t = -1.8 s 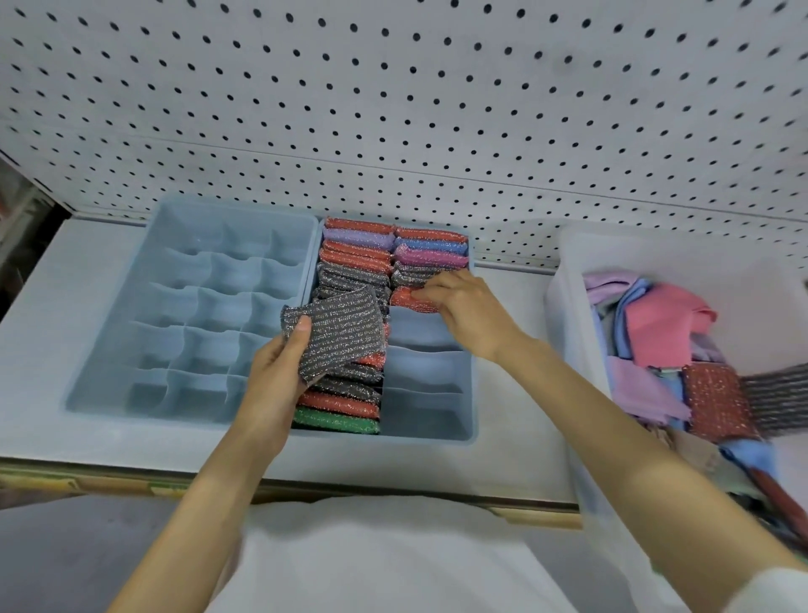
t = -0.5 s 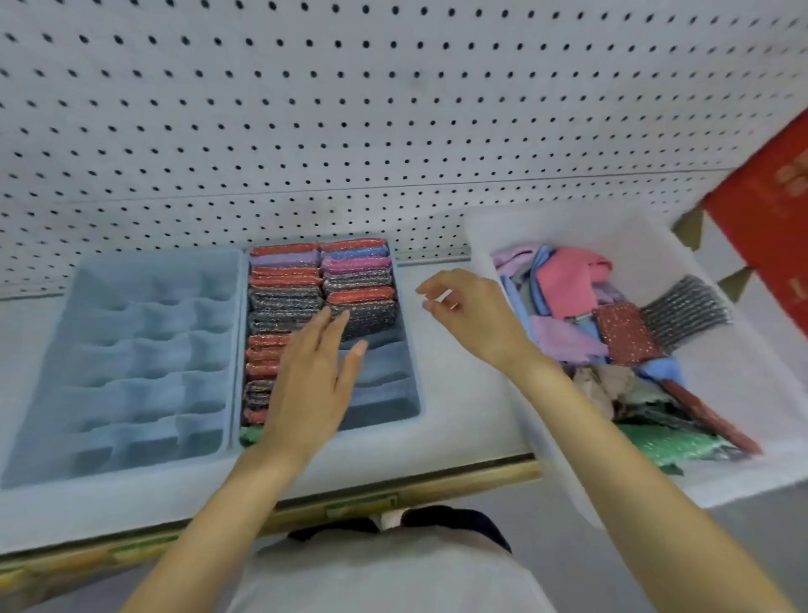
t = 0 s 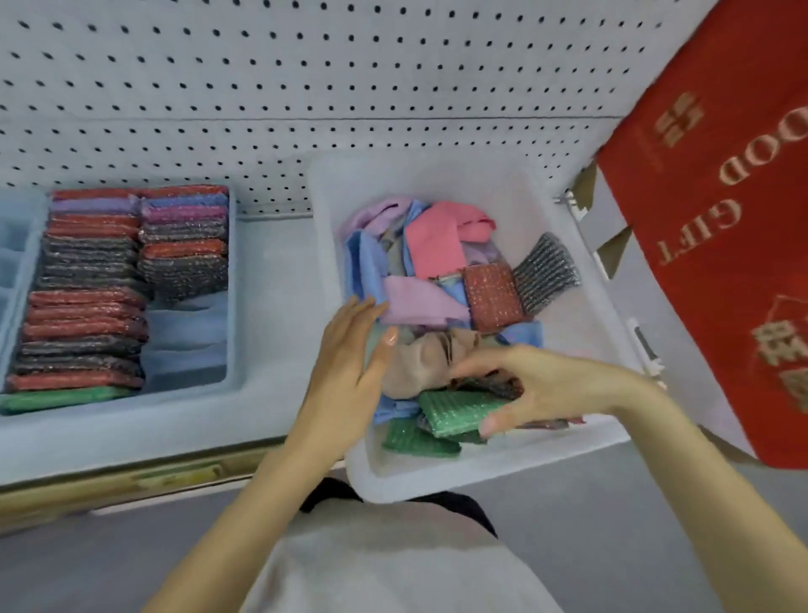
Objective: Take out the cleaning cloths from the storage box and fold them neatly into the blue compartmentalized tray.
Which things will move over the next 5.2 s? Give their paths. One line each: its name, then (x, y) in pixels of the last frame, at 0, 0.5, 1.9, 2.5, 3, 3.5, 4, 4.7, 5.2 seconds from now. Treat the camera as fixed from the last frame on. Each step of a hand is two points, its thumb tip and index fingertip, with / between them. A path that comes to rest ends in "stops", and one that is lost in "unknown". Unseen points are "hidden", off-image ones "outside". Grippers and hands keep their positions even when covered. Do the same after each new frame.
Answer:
green scouring pad: (461, 412) (503, 348) (527, 294) (371, 327) (366, 337) (372, 347) (360, 336) outside outside
red scouring pad: hidden hidden (468, 369) (368, 395) (374, 400) (379, 405) (374, 392) hidden hidden
gray scouring pad: hidden (532, 378) hidden (492, 307) (475, 296) (476, 313) (524, 247) (240, 243) (167, 284)
red scouring pad: (492, 296) (492, 296) hidden hidden hidden (513, 306) (558, 287) (110, 416) outside
left hand: (392, 332)/(387, 302) (378, 324)/(387, 311) (481, 312)/(453, 301) (357, 335)/(305, 317) (348, 348)/(308, 327) (352, 355)/(317, 330) (337, 353)/(317, 320) (34, 425)/(40, 396) outside
right hand: (471, 426)/(444, 380) (495, 349)/(488, 320) (504, 323)/(507, 292) (497, 296)/(502, 275) (480, 300)/(497, 263) (473, 323)/(472, 250) (518, 254)/(517, 235) (254, 247)/(253, 248) (212, 282)/(186, 273)

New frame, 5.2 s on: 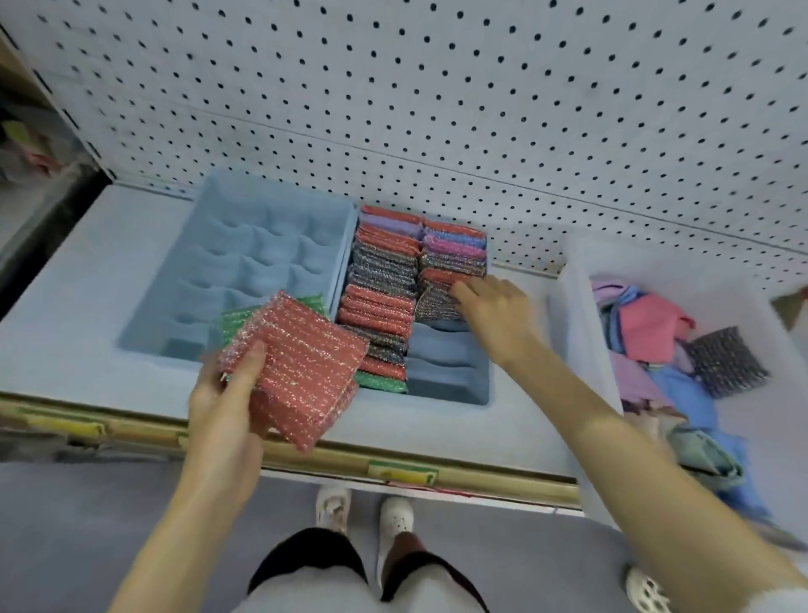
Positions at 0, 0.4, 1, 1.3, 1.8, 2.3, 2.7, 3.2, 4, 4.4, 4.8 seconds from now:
green scouring pad: (242, 324) (310, 300) (348, 303) (326, 316) (313, 334) (327, 342) (318, 347) (373, 344) (433, 328) stops
red scouring pad: hidden hidden (359, 388) (343, 373) (331, 396) (346, 409) (337, 413) (376, 411) (342, 376) (377, 374) (445, 338)
red scouring pad: (295, 367) (350, 355) (398, 334) (456, 295) (438, 312) (441, 311) (431, 316) (446, 316) (440, 307) stops
left hand: (257, 342)/(254, 328) (322, 326)/(317, 308) (338, 299)/(357, 305) (294, 309)/(309, 312) (274, 331)/(292, 332) (290, 337)/(306, 333) (279, 344)/(294, 339) (344, 333)/(356, 331) (319, 360)/(315, 332) (354, 377)/(352, 353) (393, 360)/(393, 315)
right hand: (473, 313)/(465, 301) (455, 277)/(452, 275) (412, 334)/(415, 321) (477, 300)/(476, 281) (491, 340)/(473, 327) (475, 319)/(442, 289) (473, 331)/(437, 300) (457, 295)/(448, 277) (451, 341)/(454, 328) (446, 325)/(444, 295) (453, 344)/(452, 318)

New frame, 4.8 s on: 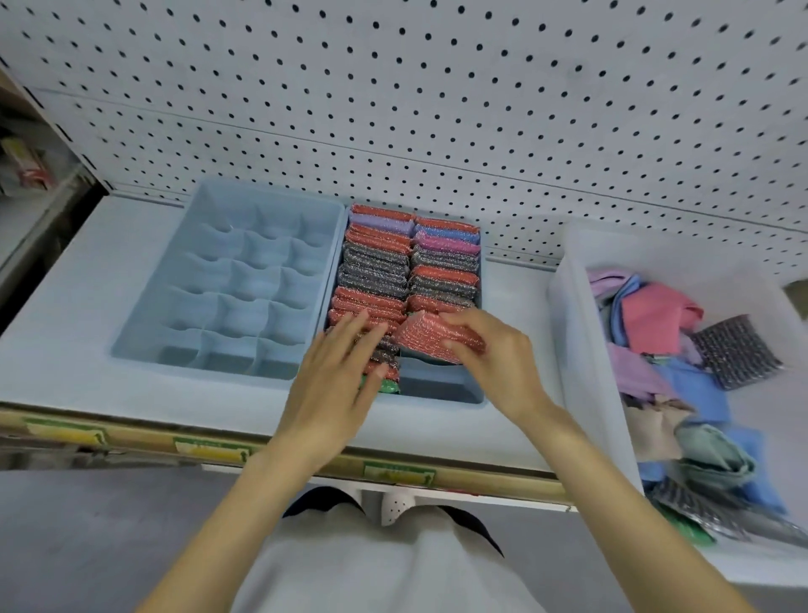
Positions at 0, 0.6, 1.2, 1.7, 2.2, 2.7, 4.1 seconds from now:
green scouring pad: (684, 526) (684, 526) (684, 526) (684, 526) (690, 516) (767, 474) (768, 429)
gray scouring pad: (694, 507) (694, 507) (694, 507) (672, 503) (662, 496) (766, 503) (740, 411)
gray scouring pad: (764, 522) (764, 522) hidden hidden hidden outside outside
left hand: (382, 360)/(382, 314) (382, 386)/(376, 340) (643, 418)/(624, 378) (682, 444)/(661, 415) (652, 437)/(646, 416) (706, 451)/(680, 411) (733, 414)/(710, 375)
right hand: (444, 342)/(442, 315) (443, 353)/(435, 329) (683, 422)/(687, 415) (668, 529)/(629, 475) (656, 515)/(646, 464) (725, 465)/(710, 416) outside/(791, 361)

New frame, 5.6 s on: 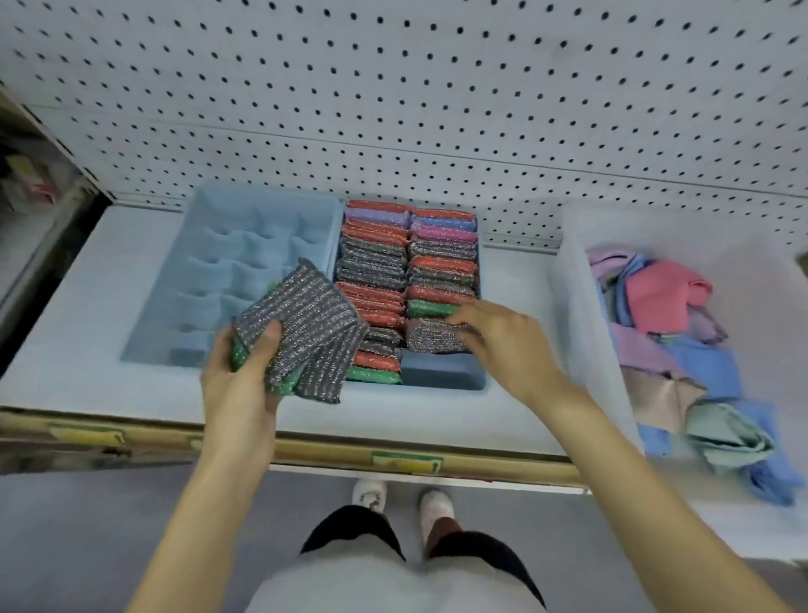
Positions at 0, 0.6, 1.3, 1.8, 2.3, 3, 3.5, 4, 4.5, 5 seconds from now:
green scouring pad: (271, 373) (300, 349) (303, 343) (353, 389) (301, 359) (304, 379) (395, 371) (427, 368) (439, 362) (439, 362)
gray scouring pad: (297, 316) (344, 315) (349, 315) (406, 360) (428, 347) (432, 356) (430, 349) (429, 343) stops
gray scouring pad: (328, 365) (370, 358) (368, 363) (397, 421) (351, 377) (351, 402) (393, 424) (336, 386) (392, 390) (440, 359)
left hand: (274, 327)/(262, 311) (323, 326)/(306, 313) (332, 325)/(312, 309) (373, 373)/(369, 334) (293, 369)/(273, 343) (297, 390)/(279, 361) (376, 417)/(358, 378) (309, 383)/(308, 372) (371, 386)/(356, 356) (379, 362)/(382, 329)
right hand: (463, 338)/(450, 321) (485, 357)/(466, 348) (455, 337)/(437, 322) (401, 354)/(415, 336) (444, 354)/(444, 340) (445, 341)/(444, 333) (406, 362)/(433, 348) (457, 378)/(447, 364) (409, 388)/(402, 338) (452, 364)/(453, 349)

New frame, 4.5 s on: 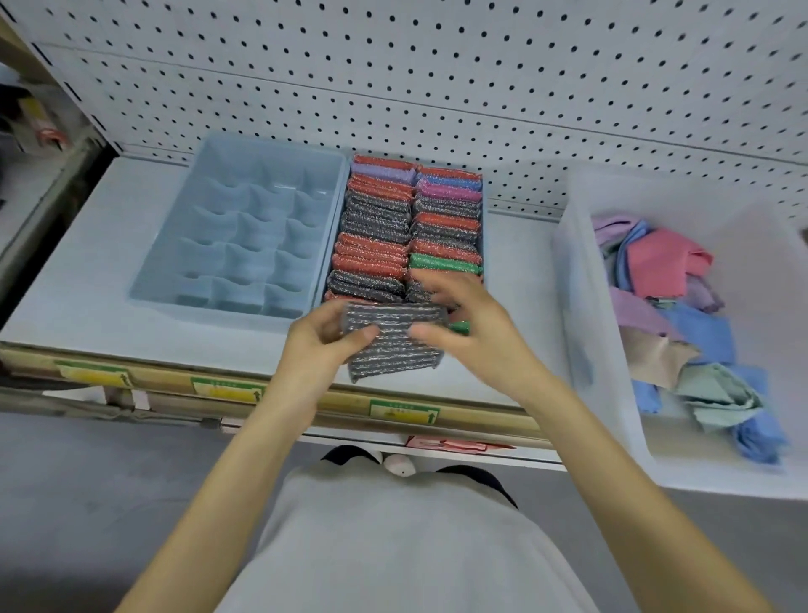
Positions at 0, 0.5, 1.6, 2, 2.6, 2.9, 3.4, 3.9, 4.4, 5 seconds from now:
gray scouring pad: (394, 337) (441, 312) (259, 311) stops
blue tray with square compartments: (246, 230) (246, 230) (246, 230) (258, 236) (212, 198) (120, 174) (279, 182) (462, 271) (417, 257) (406, 261)
blue tray of scouring pads: (409, 248) (409, 248) (409, 248) (407, 251) (386, 250) (329, 243) (202, 312) (256, 228) stops
left hand: (375, 325)/(361, 299) (383, 306)/(386, 278) (246, 263)/(239, 245) (181, 251)/(159, 260) (92, 224)/(75, 228) outside (123, 203)/(108, 206) (333, 260)/(337, 238) (331, 261)/(331, 233) (495, 256)/(493, 250)
right hand: (412, 324)/(407, 276) (454, 311)/(455, 296) (460, 285)/(493, 254) (434, 270)/(472, 254) (421, 266)/(461, 246) (379, 261)/(408, 244) (362, 219)/(358, 209) (524, 289)/(496, 284) (480, 264)/(471, 264) (579, 279)/(580, 257)

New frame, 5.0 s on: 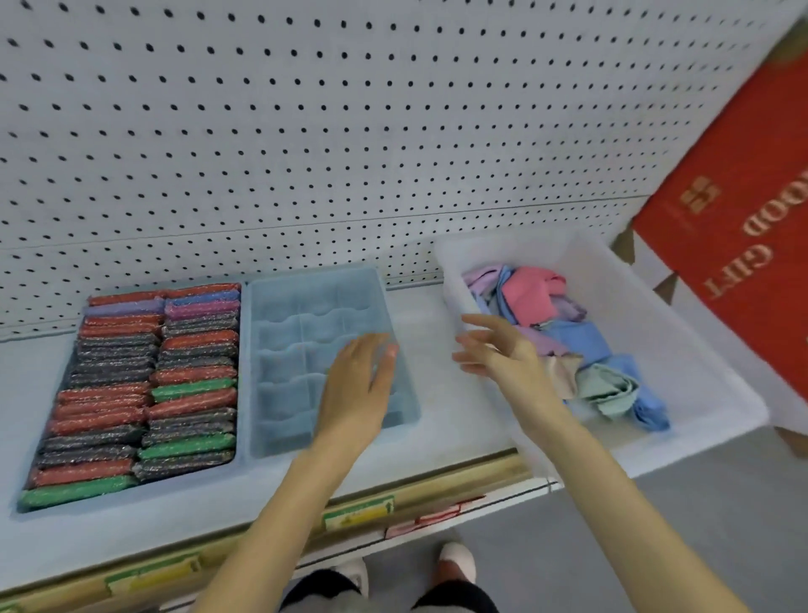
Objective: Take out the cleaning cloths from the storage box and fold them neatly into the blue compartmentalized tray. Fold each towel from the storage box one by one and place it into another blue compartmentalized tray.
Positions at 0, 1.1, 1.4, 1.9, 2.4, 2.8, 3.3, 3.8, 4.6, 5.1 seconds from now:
beige cloth: (563, 374) (547, 379) (607, 316) (674, 284) (676, 278) (658, 264) (647, 267) (634, 268) (791, 195) (690, 171)
left hand: (393, 343)/(393, 334) (558, 352)/(546, 338) (630, 311)/(618, 319) (701, 223)/(713, 207) (698, 199)/(710, 179) (711, 191)/(688, 178) (698, 215)/(687, 197) (666, 209)/(664, 203) (800, 92)/(804, 72) (699, 116)/(696, 101)
right hand: (467, 340)/(461, 321) (561, 382)/(589, 360) (628, 307)/(644, 300) (742, 236)/(728, 219) (725, 205)/(765, 190) (697, 204)/(706, 202) (722, 181)/(697, 171) (687, 191)/(673, 201) outside outside/(788, 111)

